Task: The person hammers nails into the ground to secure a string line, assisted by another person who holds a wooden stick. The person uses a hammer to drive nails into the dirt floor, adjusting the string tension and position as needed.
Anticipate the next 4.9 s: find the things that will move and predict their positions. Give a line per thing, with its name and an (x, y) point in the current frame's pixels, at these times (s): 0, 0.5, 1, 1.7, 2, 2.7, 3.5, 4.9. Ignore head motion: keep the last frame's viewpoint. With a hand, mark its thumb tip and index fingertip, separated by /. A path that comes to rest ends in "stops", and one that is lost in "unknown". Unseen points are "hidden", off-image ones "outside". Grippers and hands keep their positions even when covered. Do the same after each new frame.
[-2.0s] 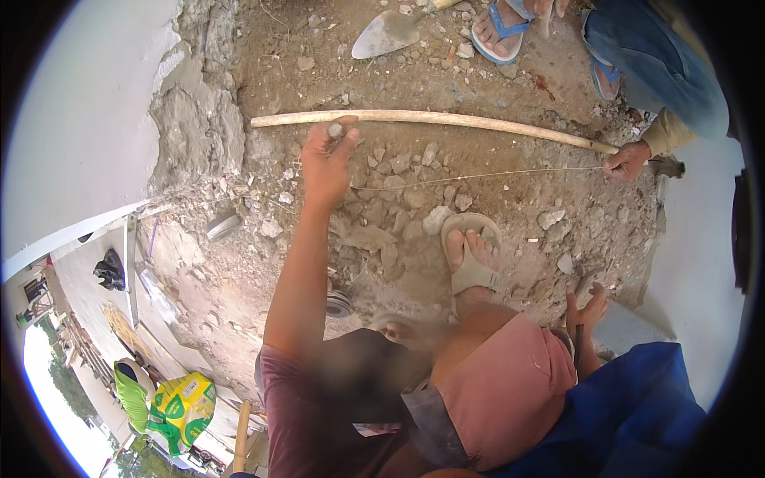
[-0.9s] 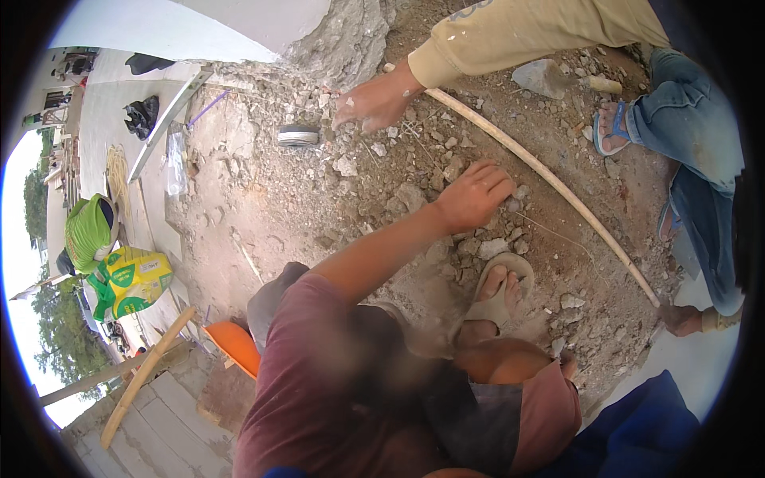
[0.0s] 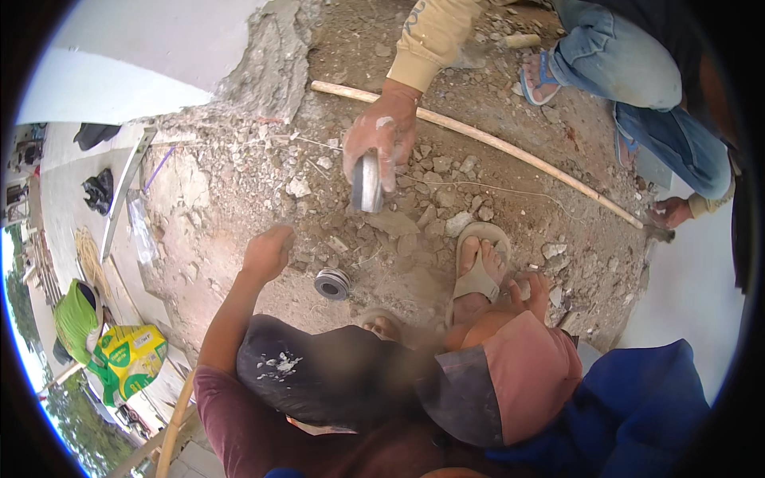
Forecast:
steel chisel: (338, 229) (295, 236) (299, 229) hidden hidden hidden (307, 246) (307, 246)
thin white string: (490, 188) (490, 188) (490, 188) (490, 188) (490, 188) (485, 197) (479, 209) (454, 217)
left hand: (290, 240)/(291, 234) (300, 230)/(301, 226) (303, 224)/(308, 219) (306, 219)/(331, 196) (310, 225)/(338, 193) (328, 234)/(341, 209) (307, 201)/(301, 182) (251, 178)/(225, 150)
right hand: (514, 283)/(521, 278) (494, 282)/(504, 268) (500, 286)/(512, 269) (531, 313)/(560, 301) (529, 308)/(561, 296) (477, 202)/(484, 184) (493, 220)/(495, 220) (437, 243)/(444, 226)

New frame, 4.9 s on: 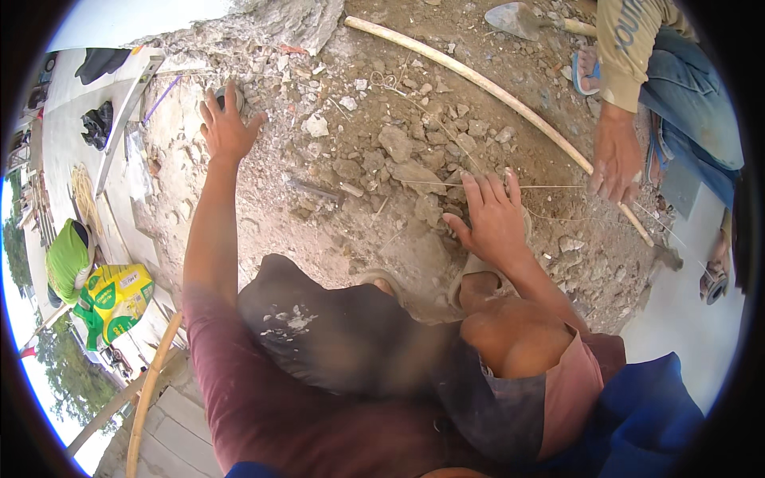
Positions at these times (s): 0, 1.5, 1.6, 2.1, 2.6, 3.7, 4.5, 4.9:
thin white string: (478, 185) (487, 172) (519, 155) (514, 187) (562, 115) (436, 135) stops
left hand: (258, 114)/(232, 83) (430, 169)/(426, 181) (405, 179)/(407, 193) (489, 179)/(487, 190) (416, 124)/(423, 147) (412, 150)/(421, 139) (316, 116)/(291, 92) (260, 104)/(233, 98)
right hand: (456, 210)/(466, 193) (498, 189)/(515, 179) (619, 131)/(619, 163) (507, 227)/(523, 202) unknown

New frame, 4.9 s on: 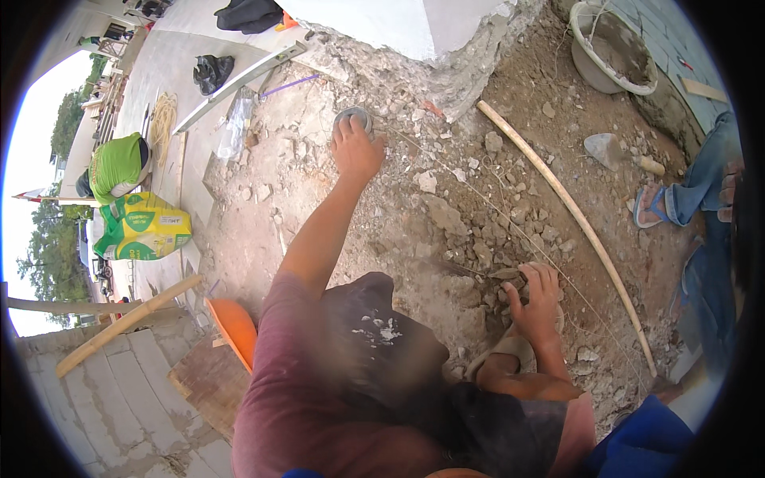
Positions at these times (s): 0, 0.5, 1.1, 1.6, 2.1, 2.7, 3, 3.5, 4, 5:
gray spool of white string: (353, 122) (306, 178) (298, 177) stops
long aluminum spirit level: (237, 82) (237, 82) (229, 85) (221, 106) (222, 111) (231, 100) (240, 80) (238, 83) (250, 80) (250, 80)
left hand: (384, 136)/(362, 120) (315, 189)/(291, 174) (332, 203)/(302, 198) stops
right hand: (512, 287)/(524, 267) (487, 288)/(493, 266) (304, 54)/(301, 40) (285, 88)/(288, 81) (287, 106)/(290, 93) (302, 118)/(314, 112) (310, 107)/(323, 102) (313, 117)/(316, 99) (482, 269)/(492, 259) (539, 252)/(575, 249)

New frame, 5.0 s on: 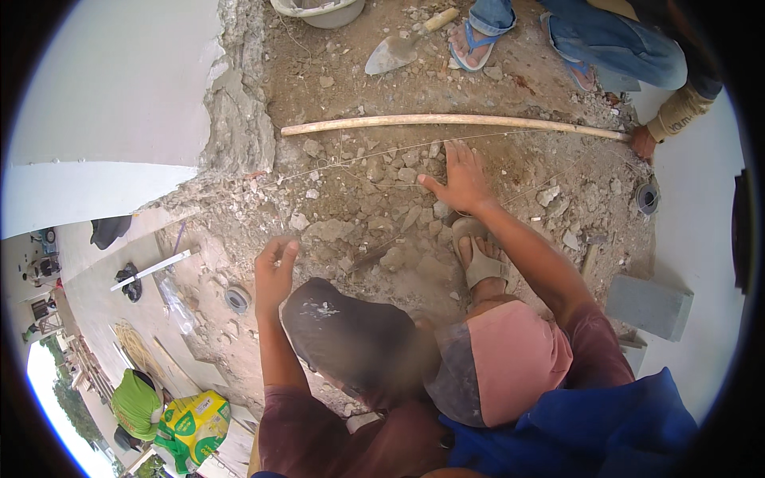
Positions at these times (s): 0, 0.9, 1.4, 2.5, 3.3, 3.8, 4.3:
left hand: (294, 243)/(293, 241) (403, 213)/(387, 189) (346, 199)/(331, 195) (411, 225)/(396, 199) (350, 207)/(310, 201) (351, 200)/(320, 192) (347, 154)/(308, 157)
right hand: (422, 177)/(449, 142) (406, 182)/(430, 147) (392, 190)/(413, 150) (414, 204)/(412, 188) (324, 183)/(317, 154) (371, 207)/(364, 176) (366, 213)/(366, 178)

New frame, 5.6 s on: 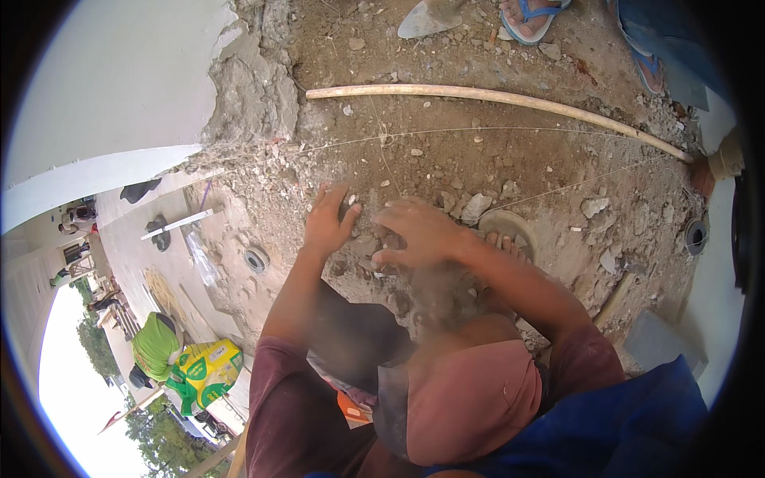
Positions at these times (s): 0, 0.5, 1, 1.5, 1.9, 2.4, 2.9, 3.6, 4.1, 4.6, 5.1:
hammer with wooden handle: (619, 292) (619, 292) (619, 292) (619, 292) (619, 292) (619, 292) (621, 278) (619, 292) (619, 282) (685, 204) (680, 215)
left hand: (357, 205)/(345, 183) (366, 209)/(349, 194) (411, 199)/(401, 166) (412, 207)/(414, 194) (406, 213)/(404, 204) (402, 217)/(397, 201) (498, 190)/(515, 153) (406, 198)/(403, 189) (363, 292)/(359, 285) (347, 300)/(340, 290) (507, 137)/(489, 112)
right hand: (378, 265)/(377, 214) (390, 262)/(392, 210) (493, 208)/(508, 178) (487, 218)/(511, 184) (485, 219)/(506, 186) (568, 249)/(593, 241) (602, 295)/(618, 296) (603, 302)/(612, 302) (604, 299)/(610, 302) (683, 203)/(668, 205) (662, 213)/(657, 222)

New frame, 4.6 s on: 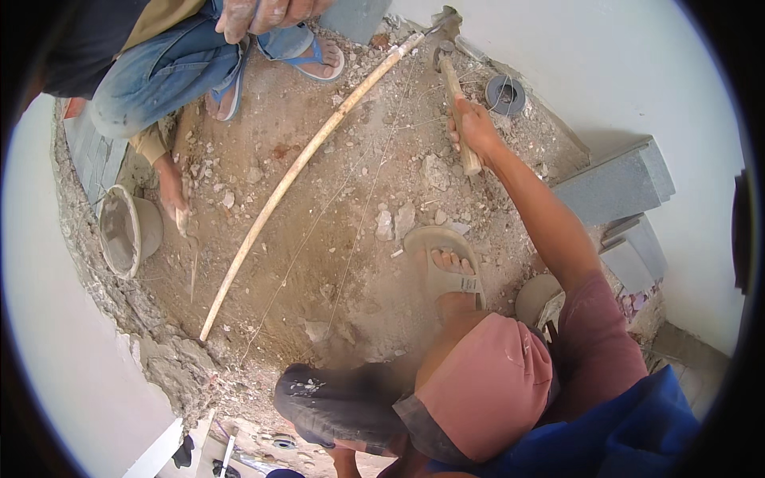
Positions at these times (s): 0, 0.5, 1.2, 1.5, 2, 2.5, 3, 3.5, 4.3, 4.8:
steel chisel: hidden (232, 334) (421, 194) (405, 60) (436, 65) (449, 73) (446, 71) (452, 76) (439, 93) (414, 52)
hammer with wooden handle: (455, 98) (460, 113) (446, 139) (536, 134) (517, 75) (517, 70) (480, 82) (516, 85) (483, 125) (531, 103)
left hand: (346, 424)/(338, 421) (228, 346)/(216, 340) (418, 200)/(420, 185) (429, 68)/(420, 64) (444, 69)/(433, 66) (449, 79)/(440, 74) (447, 78)/(440, 70) (449, 81)/(443, 73) (428, 96)/(430, 83) (424, 55)/(421, 46)
right hand: (456, 98)/(450, 118) (442, 143)/(453, 149) (443, 182)/(445, 168) (523, 156)/(524, 155) (509, 106)/(512, 101) (500, 98)/(504, 96) (487, 112)/(493, 108) (501, 113)/(503, 114) (482, 147)/(489, 143) (513, 128)/(510, 134)

